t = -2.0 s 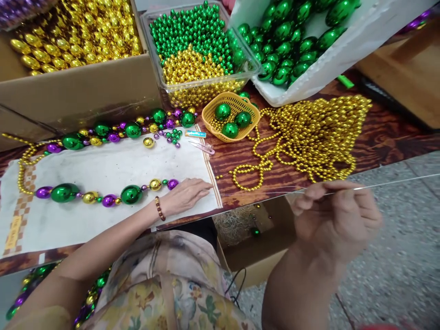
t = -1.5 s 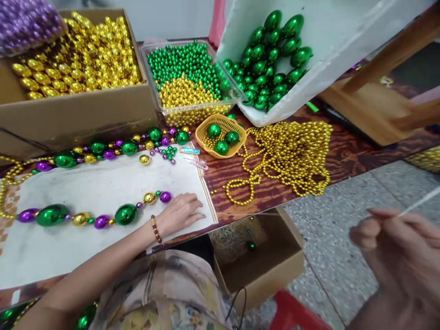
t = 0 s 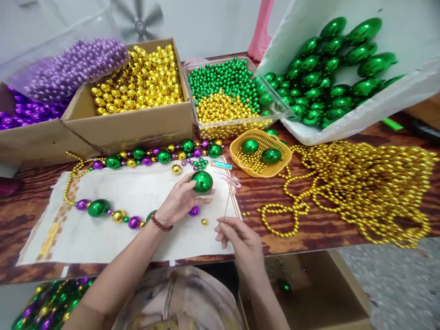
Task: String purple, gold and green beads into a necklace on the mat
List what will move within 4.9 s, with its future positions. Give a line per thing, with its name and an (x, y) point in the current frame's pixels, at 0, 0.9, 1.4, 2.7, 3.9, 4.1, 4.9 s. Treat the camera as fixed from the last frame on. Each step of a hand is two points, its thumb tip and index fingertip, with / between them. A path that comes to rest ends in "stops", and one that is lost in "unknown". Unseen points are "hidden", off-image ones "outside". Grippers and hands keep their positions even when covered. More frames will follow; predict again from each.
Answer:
beading needle with thread: (227, 205) (200, 211) (199, 212) (198, 207) (206, 215) (215, 187) (219, 186)
large green bead: (202, 182) (181, 172) (181, 173) (186, 179) (202, 198) (217, 201) (221, 201)
left hand: (200, 183)/(204, 174) (173, 163)/(183, 165) (173, 164)/(182, 164) (183, 178)/(183, 167) (204, 200)/(203, 187) (206, 190)/(210, 183) (206, 174)/(206, 176)
right hand: (222, 222)/(217, 222) (210, 235)/(203, 234) (206, 233)/(201, 232) (204, 224)/(199, 224) (209, 216)/(206, 218) (218, 212)/(217, 217) (223, 213)/(222, 219)

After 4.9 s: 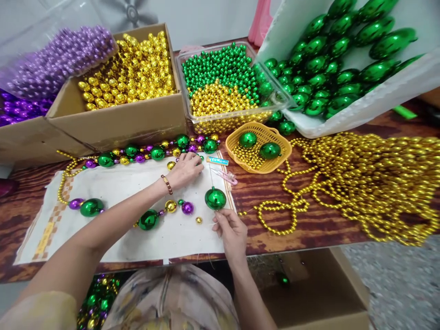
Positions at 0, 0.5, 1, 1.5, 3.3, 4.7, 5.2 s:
beading needle with thread: (213, 183) (203, 198) (205, 198) (215, 208) hidden (279, 196) (316, 207)
purple, gold and green necklace strand: (136, 221) (136, 221) (136, 221) (136, 221) (122, 226) (83, 251) (122, 225)
large green bead: (215, 199) (208, 208) (210, 210) (211, 196) hidden hidden hidden
small light purple bead: hidden (188, 168) (190, 168) (208, 180) hidden hidden (221, 208)
left hand: (201, 171)/(201, 173) (186, 166)/(191, 163) (187, 168)/(193, 163) (209, 173)/(214, 176) (225, 215)/(219, 214) (251, 215)/(257, 202) (219, 218)/(215, 210)
right hand: (217, 212)/(216, 217) (215, 222)/(215, 232) (216, 224)/(217, 235) (214, 211)/(214, 218) unknown

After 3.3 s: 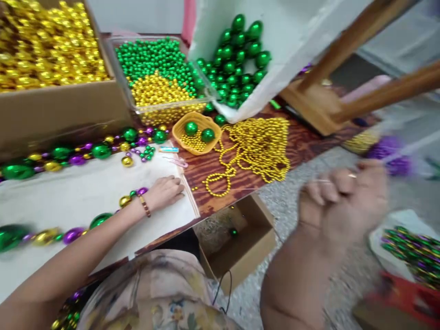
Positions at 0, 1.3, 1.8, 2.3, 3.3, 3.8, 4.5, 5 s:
beading needle with thread: (351, 175) (203, 156) (218, 155) (238, 153) (140, 114) (174, 131) (172, 132) (160, 124)
purple, gold and green necklace strand: (73, 236) (13, 265) (72, 235) (74, 232) (82, 229) stops
small light purple bead: hidden hidden (181, 190) (180, 184) (178, 174) (178, 174) (178, 174) hidden
medium gold bead: hidden hidden hidden hidden hidden hidden (96, 80) (88, 58)
left hand: (184, 194)/(180, 195) (198, 183)/(203, 173) (179, 197)/(176, 192) (176, 174)/(177, 174) (157, 182)/(158, 172) (64, 70)/(71, 72) (95, 88)/(99, 82) (80, 53)/(94, 54)
right hand: (378, 158)/(370, 169) (216, 149)/(214, 142) unknown

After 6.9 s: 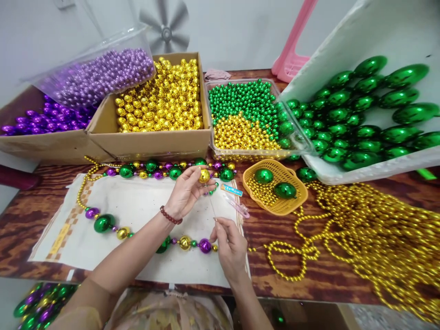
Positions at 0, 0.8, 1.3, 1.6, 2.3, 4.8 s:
beading needle with thread: (212, 205) (249, 190) (244, 196) (240, 198) (217, 199) (219, 180)
medium gold bead: (204, 176) (249, 201) (243, 205) (239, 208) (224, 214) (221, 194)
small green bead: hidden hidden hidden (219, 185) (203, 174) (219, 186)
left hand: (203, 167)/(206, 167) (228, 153)/(231, 152) (216, 187)/(216, 191) (219, 187)/(221, 187) (204, 170)/(208, 170) (90, 112)/(86, 111)
right hand: (218, 224)/(213, 222) (246, 216)/(245, 214) (243, 217)/(242, 219) (240, 219)/(237, 220) (230, 227)/(225, 228) (219, 202)/(221, 204)

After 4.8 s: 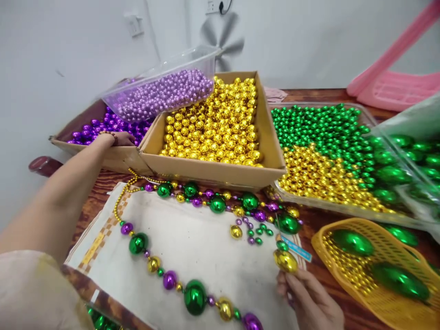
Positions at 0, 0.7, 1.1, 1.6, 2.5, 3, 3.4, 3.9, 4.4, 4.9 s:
beading needle with thread: (280, 237) (285, 249) (283, 257) (260, 267) (265, 265) (262, 265) (260, 261) (260, 261) (268, 269) (312, 286)
medium gold bead: (285, 261) (292, 276) (291, 285) (275, 299) (280, 299) (277, 298) (272, 292) (271, 291) (273, 282) (313, 301)
small green bead: (282, 247) (287, 257) (285, 266) (262, 274) (268, 273) (265, 271) (262, 268) (262, 269) (264, 260) (292, 272)
medium purple bead: hidden (199, 219) (212, 226) (234, 234) (245, 225) (243, 222) (260, 241) (266, 251) (273, 254) (312, 274)
medium purple bead: hidden (186, 218) hidden hidden hidden hidden hidden hidden (214, 233) (214, 233)
medium purple bead: hidden (187, 232) (201, 232) (207, 239) (223, 255) stops
left hand: (140, 127)/(137, 125) (199, 231)/(198, 217) (206, 224)/(204, 207) (231, 224)/(240, 222) (245, 219)/(246, 217) (237, 208)/(250, 216) (262, 237)/(264, 228) (269, 247)/(270, 236) (276, 247)/(275, 240) (338, 242)/(335, 233)
right hand: (285, 275)/(283, 276) (294, 293)/(291, 294) (299, 305)/(292, 304) (290, 323)/(281, 323) (292, 323)/(287, 323) (289, 326)/(284, 328) (284, 316)/(276, 317) (283, 314)/(274, 319) (285, 306)/(276, 300) (315, 308)/(303, 310)

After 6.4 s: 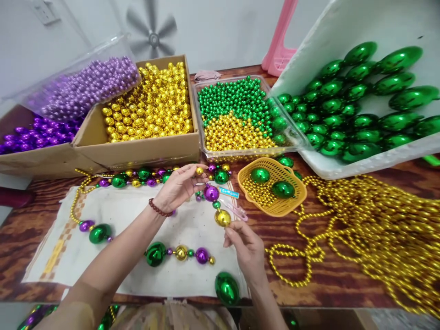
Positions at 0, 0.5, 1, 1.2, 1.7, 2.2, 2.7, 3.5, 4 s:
beading needle with thread: (217, 204) (214, 204) (245, 201) (246, 204) (247, 211) (266, 209) (262, 208) (387, 199) (271, 167)
purple, gold and green necklace strand: (135, 250) (135, 250) (135, 250) (135, 250) (135, 250) (135, 250) (135, 250) (131, 257) (124, 264)
large green bead: (227, 288) (227, 288) (227, 288) (227, 288) (227, 288) (227, 288) (221, 284) (208, 261) (208, 269)
small light purple bead: hidden hidden (230, 232) (230, 232) (230, 232) (223, 244) (219, 256) (214, 261) (207, 268)
medium gold bead: (223, 218) (215, 213) (215, 226) (213, 227) (210, 226) (205, 222) (204, 221) (218, 231) (212, 245)
small green bead: (217, 204) (213, 201) hidden hidden hidden hidden hidden hidden (212, 232)
medium purple bead: (212, 193) (211, 191) (228, 211) (229, 216) (226, 219) (221, 217) (220, 216) (212, 220) (204, 225)
small gold bead: (199, 171) (209, 179) hidden hidden hidden hidden hidden hidden hidden
left hand: (200, 167)/(206, 167) (210, 175)/(214, 174) (241, 198)/(240, 205) (245, 207)/(242, 215) (244, 215)/(242, 222) (239, 214)/(237, 222) (238, 210)/(236, 218) (231, 214)/(240, 214) (204, 203)/(205, 203)
right hand: (228, 227)/(227, 236) (216, 221)/(216, 229) (247, 201)/(246, 199) (242, 202)/(244, 204) (250, 212)/(251, 209) (257, 208)/(256, 205) (253, 205)/(254, 205) outside (291, 157)/(283, 163)

